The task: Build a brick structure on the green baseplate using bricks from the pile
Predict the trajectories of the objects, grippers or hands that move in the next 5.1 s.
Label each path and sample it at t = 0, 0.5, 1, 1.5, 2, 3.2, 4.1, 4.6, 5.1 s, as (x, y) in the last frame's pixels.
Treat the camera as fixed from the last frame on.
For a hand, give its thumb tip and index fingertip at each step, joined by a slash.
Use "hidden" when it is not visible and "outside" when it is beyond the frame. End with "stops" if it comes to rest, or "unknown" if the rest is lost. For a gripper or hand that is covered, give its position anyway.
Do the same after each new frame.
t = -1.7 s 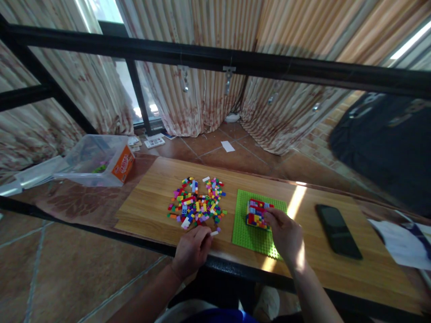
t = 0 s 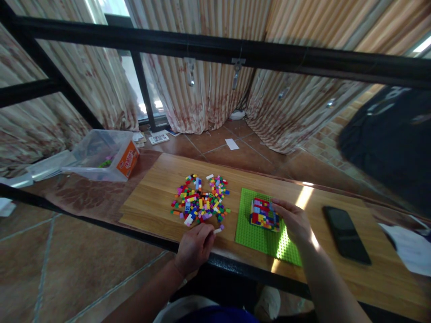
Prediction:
right hand: (271, 204)/(271, 201) (267, 203)/(267, 201) (264, 209)/(263, 205) (220, 219)/(219, 218) (244, 215)/(240, 212) (269, 202)/(267, 206) (268, 204)/(268, 205) stops

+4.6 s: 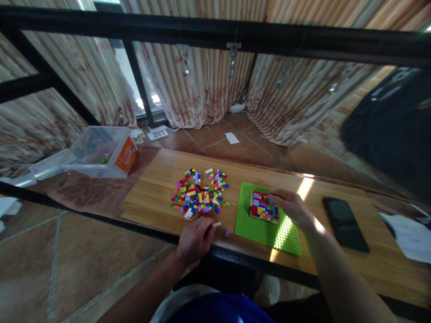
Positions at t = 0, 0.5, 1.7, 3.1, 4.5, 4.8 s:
right hand: (267, 195)/(266, 196) (265, 196)/(265, 197) (230, 208)/(225, 205) (262, 198)/(263, 196) (261, 197)/(262, 193) (262, 197)/(261, 193)

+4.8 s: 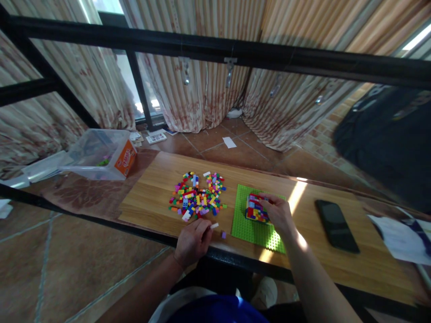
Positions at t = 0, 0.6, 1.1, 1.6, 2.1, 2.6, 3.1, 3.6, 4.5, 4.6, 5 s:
long thin white brick: (215, 225) (214, 225) (212, 223) (212, 216) (213, 216) (212, 215) hidden hidden hidden hidden hidden
long red brick: hidden hidden hidden hidden hidden (199, 198) (216, 217) (219, 232) (217, 251) (217, 252) (195, 203)
left hand: (212, 230)/(213, 230) (210, 229)/(211, 230) (210, 228)/(212, 229) (209, 226)/(215, 221) (191, 198)/(195, 192) (199, 198)/(201, 194) (220, 221)/(220, 217) (225, 233)/(222, 236) (225, 250)/(218, 247) (224, 251)/(218, 248) (199, 204)/(200, 203)
right hand: (258, 199)/(257, 195) (229, 232)/(226, 228) (219, 221)/(216, 220) (219, 223)/(216, 216) (219, 223)/(214, 219) (222, 221)/(218, 217) (226, 228)/(221, 224) (222, 232)/(219, 234) (220, 240)/(219, 249) (221, 241)/(219, 251) (226, 230)/(222, 232)

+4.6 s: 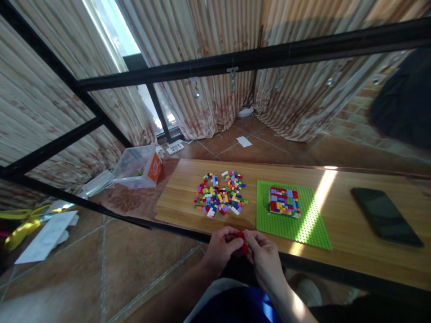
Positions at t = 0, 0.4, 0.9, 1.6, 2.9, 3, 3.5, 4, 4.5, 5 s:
long red brick: (242, 242) (216, 200) hidden hidden hidden hidden hidden hidden hidden hidden
white brick: hidden hidden hidden (232, 209) (242, 240) (244, 238) (246, 232) (244, 233) (239, 227) (217, 198)
small dark blue brick: hidden hidden hidden hidden (237, 226) (236, 225) (231, 239) (230, 234) (227, 233) hidden
left hand: (249, 241)/(243, 240) (220, 201)/(221, 200) (210, 197)/(214, 192) (211, 215)/(212, 206) (244, 231)/(241, 238) (245, 229)/(241, 237) (249, 235)/(245, 243) (247, 231)/(245, 239) (245, 227)/(241, 237) (221, 200)/(220, 205)
right hand: (245, 231)/(245, 242) (249, 222)/(245, 225) (226, 184)/(225, 187) (235, 206)/(232, 206) (240, 222)/(238, 232) (243, 220)/(241, 232) (247, 219)/(246, 230) (254, 222)/(248, 227) (243, 222)/(241, 232) (241, 189)/(240, 192)

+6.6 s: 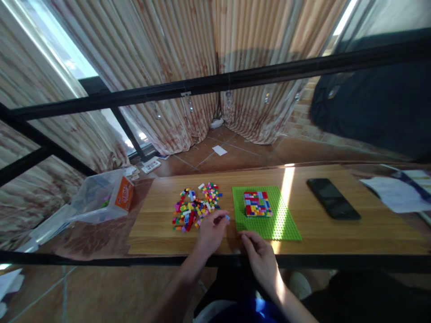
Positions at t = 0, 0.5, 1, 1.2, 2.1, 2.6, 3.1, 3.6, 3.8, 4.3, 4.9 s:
long red brick: (191, 220) (191, 220) (191, 220) (191, 224) (220, 234) hidden hidden hidden hidden (216, 224) (216, 224)
small light blue brick: (227, 217) (210, 237) hidden hidden hidden hidden hidden hidden hidden hidden hidden
narrow white brick: hidden (215, 224) (215, 224) (215, 224) (215, 224) (215, 224) (215, 224) hidden hidden hidden (258, 207)
left hand: (227, 218)/(229, 214) (209, 241)/(212, 234) (198, 236)/(201, 225) (193, 230)/(190, 219) (217, 240)/(221, 236) (208, 238)/(209, 228) (205, 232)/(205, 219) (204, 233)/(206, 221) (204, 233)/(207, 221) stops
right hand: (244, 235)/(238, 234) (239, 246)/(234, 244) (217, 249)/(210, 247) (218, 251)/(213, 249) (225, 241)/(223, 235) (226, 229)/(227, 222) (216, 226)/(215, 225) (211, 223)/(209, 225) (211, 221)/(210, 224) (219, 218)/(219, 222) (262, 210)/(260, 209)

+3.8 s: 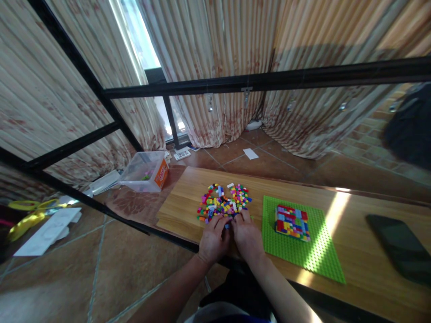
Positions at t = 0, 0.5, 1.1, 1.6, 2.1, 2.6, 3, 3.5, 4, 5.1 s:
narrow white brick: hidden hidden (294, 224) (288, 216) (284, 216) stops
clump of blue and purple bricks: hidden hidden hidden hidden hidden hidden hidden hidden (217, 189) (248, 250)
left hand: (226, 230)/(231, 219) (227, 227)/(230, 219) (227, 227)/(230, 219) (228, 227)/(230, 219) (228, 227)/(231, 219) (228, 227)/(231, 221) (213, 210)/(215, 204) (218, 193)/(224, 182) (217, 191)/(222, 182) (252, 248)/(252, 256)
right hand: (234, 221)/(233, 223) (247, 221)/(244, 225) (299, 229)/(295, 227) (294, 217)/(288, 218) (295, 223)/(286, 217) (306, 245)/(299, 231) (270, 263)/(264, 256) (269, 263)/(264, 255) (270, 261)/(264, 255) (257, 254)/(251, 260)

